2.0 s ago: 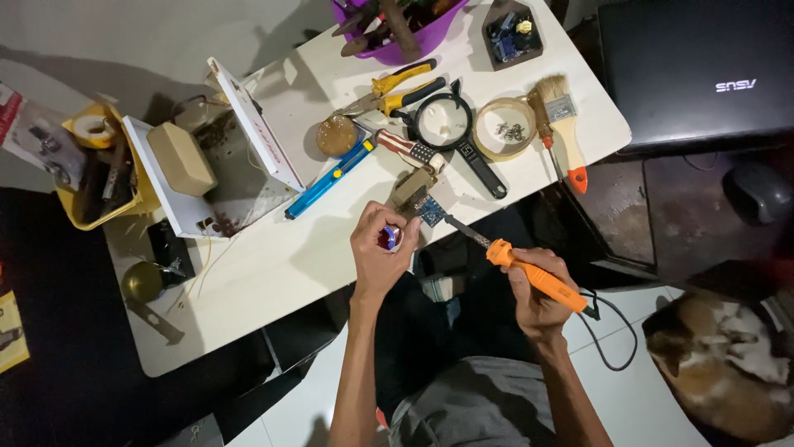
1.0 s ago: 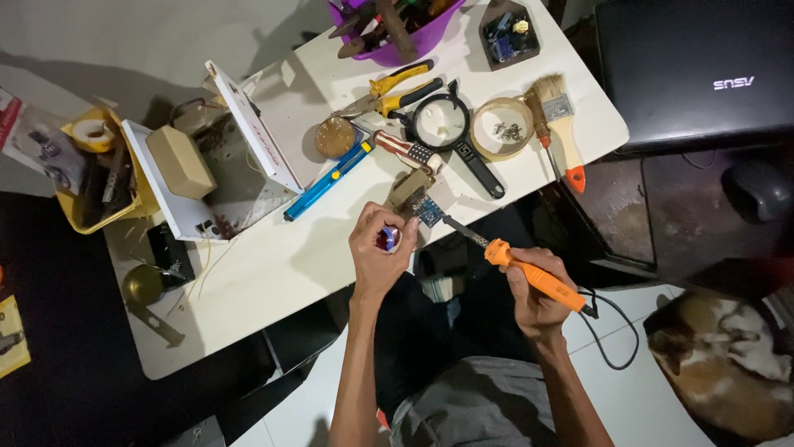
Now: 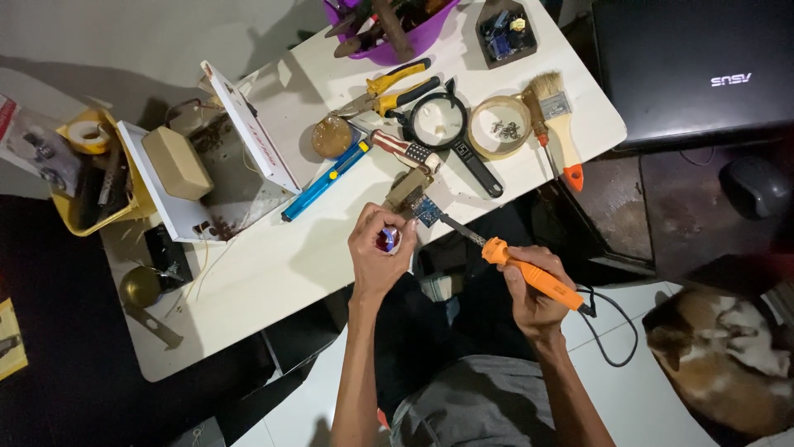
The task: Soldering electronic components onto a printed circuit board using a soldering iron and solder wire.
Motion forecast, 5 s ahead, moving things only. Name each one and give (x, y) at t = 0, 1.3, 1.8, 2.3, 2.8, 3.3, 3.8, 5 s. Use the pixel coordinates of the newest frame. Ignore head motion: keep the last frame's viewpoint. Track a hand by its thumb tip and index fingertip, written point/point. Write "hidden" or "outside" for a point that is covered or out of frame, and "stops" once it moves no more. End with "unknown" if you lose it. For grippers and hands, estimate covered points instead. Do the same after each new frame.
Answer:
orange soldering iron: (509, 260) (518, 236) (515, 240) stops
right hand: (509, 263)/(513, 253) (522, 231)/(518, 229) (519, 235)/(516, 230) (520, 237)/(517, 233) (521, 236)/(518, 232) (523, 238)/(523, 233) (519, 242)/(523, 237) (517, 242)/(522, 237)

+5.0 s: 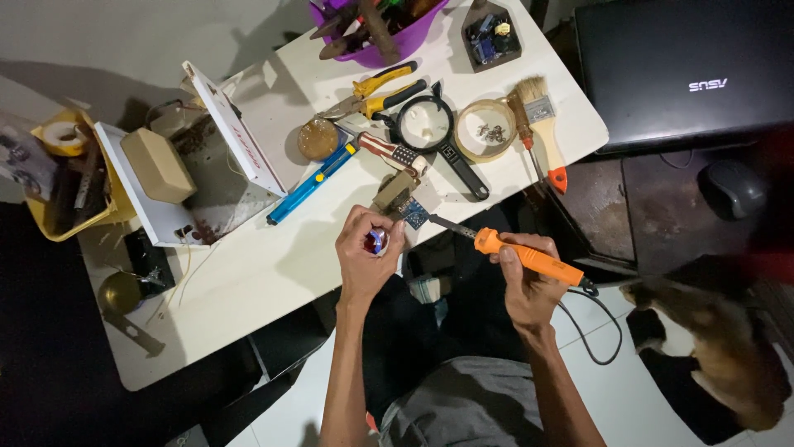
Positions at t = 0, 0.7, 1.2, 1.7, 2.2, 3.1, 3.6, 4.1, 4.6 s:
orange soldering iron: (501, 247) (501, 247) (501, 247) (500, 247) (501, 246) (500, 246) (501, 246) (534, 211) (524, 178)
purple solder wire tube: (376, 241) (375, 242) (376, 242) (377, 242) (375, 242) (376, 242) (376, 242) (368, 241) (358, 238)
left hand: (400, 217)/(393, 231) (400, 218)/(392, 231) (401, 218)/(393, 232) (401, 219)/(393, 232) (402, 219)/(392, 232) (401, 219)/(392, 233) (398, 219)/(392, 232) (394, 217)/(387, 230) (379, 211)/(384, 216)
right hand: (503, 245)/(507, 240) (509, 244)/(510, 240) (507, 244)/(508, 240) (507, 245)/(507, 239) (506, 242)/(506, 236) (507, 244)/(507, 238) (505, 243)/(505, 237) (548, 207)/(540, 204) (516, 176)/(522, 153)

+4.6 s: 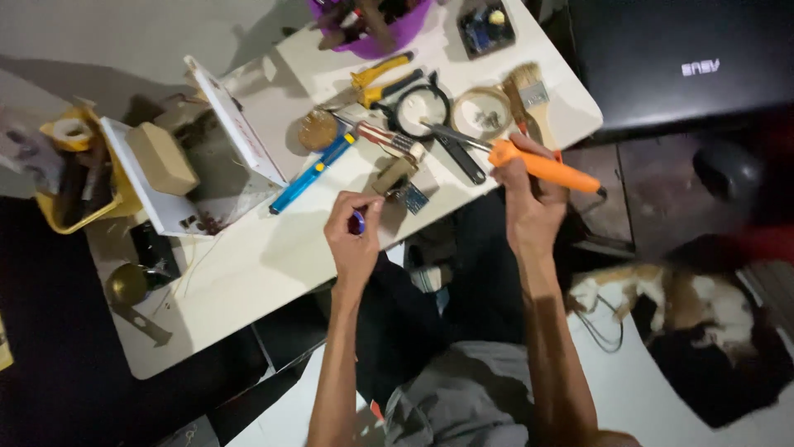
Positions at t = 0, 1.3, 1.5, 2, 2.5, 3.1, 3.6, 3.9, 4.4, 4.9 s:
orange soldering iron: (517, 158) (511, 179) (514, 171) (490, 130) (480, 116) (472, 120) stops
purple solder wire tube: (357, 222) (366, 221) (366, 220) (363, 217) (368, 217) stops
left hand: (377, 196)/(382, 201) (397, 199)/(390, 207) (393, 197)/(389, 207) (393, 201)/(388, 208) (399, 200)/(393, 207) (401, 202)/(394, 208) stops
right hand: (510, 156)/(515, 134) (522, 170)/(502, 172) (522, 158)/(502, 160) (505, 125)/(496, 123) (482, 96)/(472, 113) (474, 106)/(470, 126) (469, 106)/(464, 124) stops

